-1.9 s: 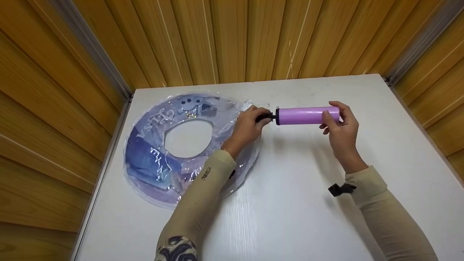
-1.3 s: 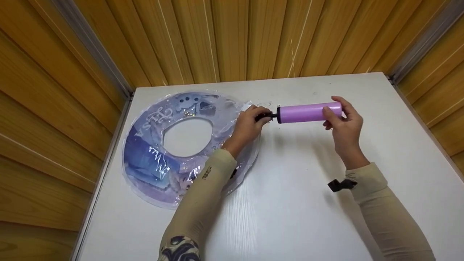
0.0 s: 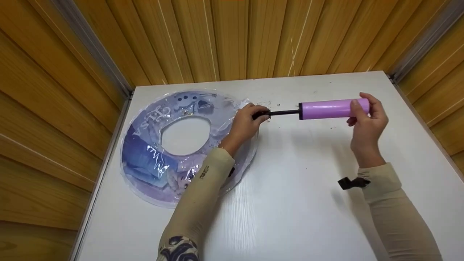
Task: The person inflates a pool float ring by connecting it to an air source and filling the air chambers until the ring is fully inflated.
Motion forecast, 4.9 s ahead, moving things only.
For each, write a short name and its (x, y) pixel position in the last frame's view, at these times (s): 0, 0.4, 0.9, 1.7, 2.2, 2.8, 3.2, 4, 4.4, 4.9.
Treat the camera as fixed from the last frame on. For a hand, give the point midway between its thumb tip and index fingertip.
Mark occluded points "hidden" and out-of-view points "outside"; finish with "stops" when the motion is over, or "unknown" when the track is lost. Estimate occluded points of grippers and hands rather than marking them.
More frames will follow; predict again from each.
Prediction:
purple hand air pump: (327, 109) (311, 113) (305, 114) (302, 112) (311, 110) (313, 108) (303, 114) (319, 108) (302, 110) (305, 114)
right hand: (359, 99) (342, 103) (337, 103) (333, 102) (345, 99) (345, 98) (334, 106) (352, 98) (334, 100) (337, 104)

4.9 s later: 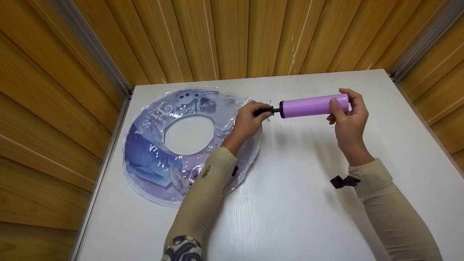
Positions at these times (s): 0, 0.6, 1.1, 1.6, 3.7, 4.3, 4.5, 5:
purple hand air pump: (310, 107) (313, 105) (323, 102) (340, 96) (312, 108) (313, 110) (318, 109) (308, 111)
right hand: (342, 95) (345, 93) (357, 88) (375, 82) unknown

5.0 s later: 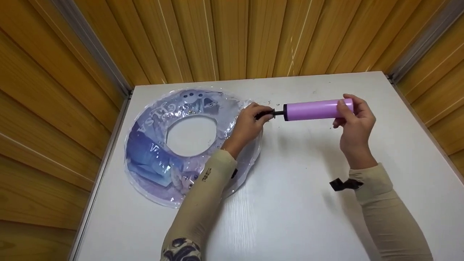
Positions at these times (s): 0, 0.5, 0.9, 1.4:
purple hand air pump: (313, 110) (325, 109) (357, 105) (346, 109)
right hand: (352, 98) (362, 97) (396, 93) (384, 98)

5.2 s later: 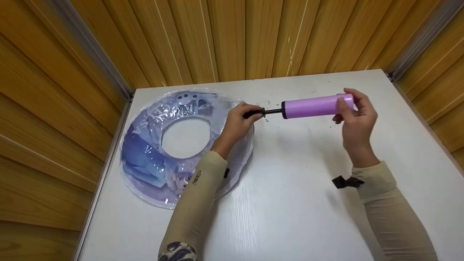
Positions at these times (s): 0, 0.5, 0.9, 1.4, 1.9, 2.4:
purple hand air pump: (312, 107) (308, 108) (304, 112) (303, 113) (304, 113) hidden

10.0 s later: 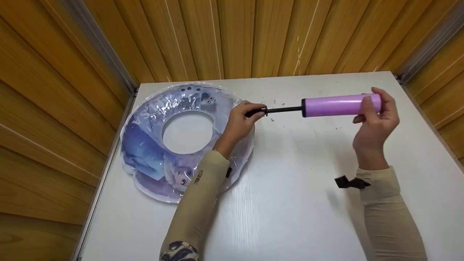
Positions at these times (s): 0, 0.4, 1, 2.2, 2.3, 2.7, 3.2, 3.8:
purple hand air pump: (334, 106) (306, 113) (305, 110) (308, 117) (316, 116) (309, 118) (310, 119) (322, 117)
right hand: (370, 95) (345, 101) (344, 99) (347, 109) (352, 108) (352, 110) (351, 111) (358, 108)

